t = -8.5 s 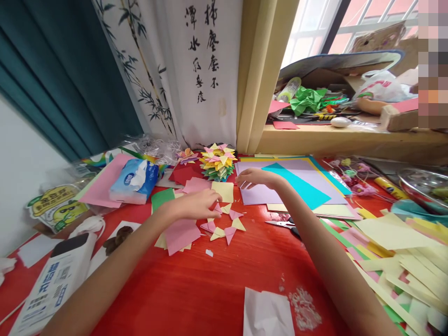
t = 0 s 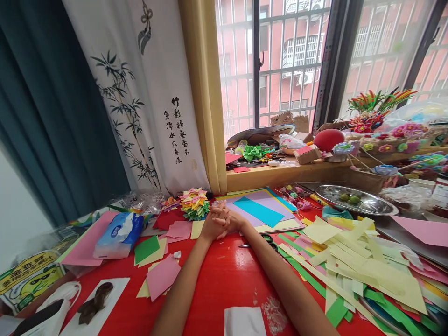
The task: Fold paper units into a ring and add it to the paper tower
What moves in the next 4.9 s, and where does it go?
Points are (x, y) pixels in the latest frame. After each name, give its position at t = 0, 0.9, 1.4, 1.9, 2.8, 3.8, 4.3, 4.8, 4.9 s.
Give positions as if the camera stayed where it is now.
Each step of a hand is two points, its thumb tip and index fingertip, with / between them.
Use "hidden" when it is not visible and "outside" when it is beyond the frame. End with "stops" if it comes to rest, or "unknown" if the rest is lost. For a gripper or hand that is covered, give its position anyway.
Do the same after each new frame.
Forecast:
stack of yellow paper squares: (197, 229) (197, 229) (197, 229) (197, 229) (197, 229) (198, 230) (203, 233) (217, 238) (222, 249)
left hand: (228, 218)/(229, 209) (225, 217)/(225, 209) (224, 216)/(226, 213) (224, 215)/(226, 214) (224, 216)/(225, 212) (198, 227)/(196, 227) (204, 227)/(202, 228) (213, 224)/(209, 231) (215, 235)/(210, 244)
right hand: (218, 240)/(214, 224) (216, 242)/(209, 218) (214, 239)/(212, 221) (213, 238)/(211, 219) (214, 238)/(212, 221) (206, 225)/(209, 226) (205, 223)/(206, 223) (224, 226)/(222, 230) (228, 235)/(227, 235)

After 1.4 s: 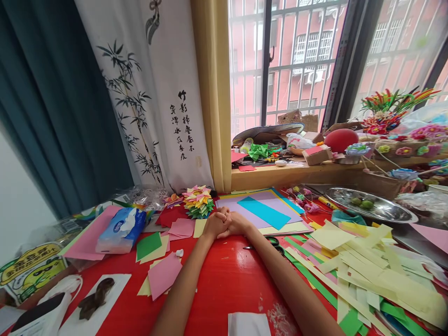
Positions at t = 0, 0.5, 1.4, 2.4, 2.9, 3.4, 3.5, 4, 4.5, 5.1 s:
stack of yellow paper squares: (200, 227) (200, 227) (200, 227) (201, 229) (206, 232) (221, 240) (226, 252) (223, 252) (225, 253) (226, 262)
left hand: (228, 216)/(230, 212) (228, 215)/(229, 213) (228, 216)/(229, 211) (201, 226)/(198, 226) (207, 226)/(205, 226) (218, 224)/(213, 231) (219, 235)/(214, 244) (214, 243)/(210, 233) (229, 270)/(226, 238) (225, 257)/(224, 242)
right hand: (217, 238)/(215, 220) (216, 237)/(214, 218) (217, 238)/(215, 220) (209, 224)/(212, 225) (208, 222)/(209, 222) (228, 227)/(226, 230) (232, 236)/(231, 235) (236, 245)/(234, 238) (237, 246)/(234, 235) (238, 244)/(234, 233)

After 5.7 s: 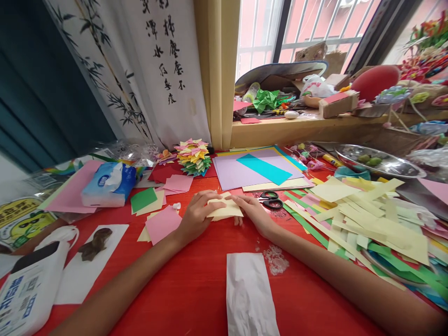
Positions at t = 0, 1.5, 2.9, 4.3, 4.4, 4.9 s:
yellow paper sheet: (224, 207) (228, 203) (224, 204) (225, 207) (224, 209) (222, 220)
left hand: (215, 208)/(226, 207) (223, 209)/(224, 212) (220, 205)/(220, 198) (221, 210)/(223, 201) (221, 210)/(224, 205) (224, 211)/(220, 215)
right hand: (234, 196)/(225, 205) (233, 196)/(228, 202) (231, 201)/(232, 203) (227, 206)/(228, 207) (227, 206)/(228, 210) (226, 210)/(228, 215)

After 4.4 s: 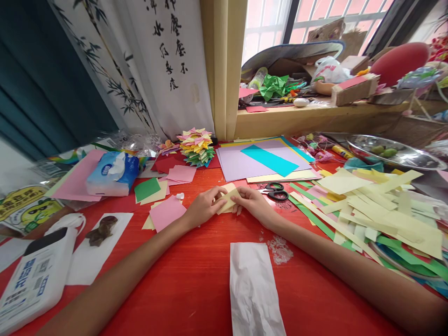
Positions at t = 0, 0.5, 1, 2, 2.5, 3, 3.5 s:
yellow paper sheet: (227, 199) (225, 210) (230, 213) (231, 213) (227, 205) (229, 202) (229, 202)
left hand: (225, 200)/(227, 195) (227, 201)/(224, 205) (225, 199)/(221, 204) (226, 200)/(223, 205) (222, 193)/(220, 199) (221, 193)/(223, 188) (221, 193)/(223, 188)
right hand: (231, 196)/(231, 200) (229, 199)/(232, 205) (229, 198)/(232, 204) (229, 199)/(232, 206) (229, 200)/(232, 210) (231, 196)/(234, 206) (231, 196)/(234, 205)

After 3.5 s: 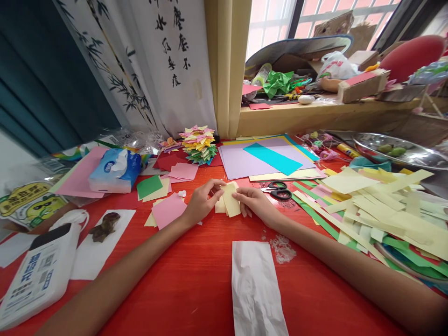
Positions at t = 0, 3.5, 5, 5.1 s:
yellow paper sheet: (231, 200) hidden (210, 172) (210, 172)
left hand: (223, 191)/(226, 186) (217, 185)/(214, 194) (200, 178)/(200, 169) (206, 181)/(207, 173)

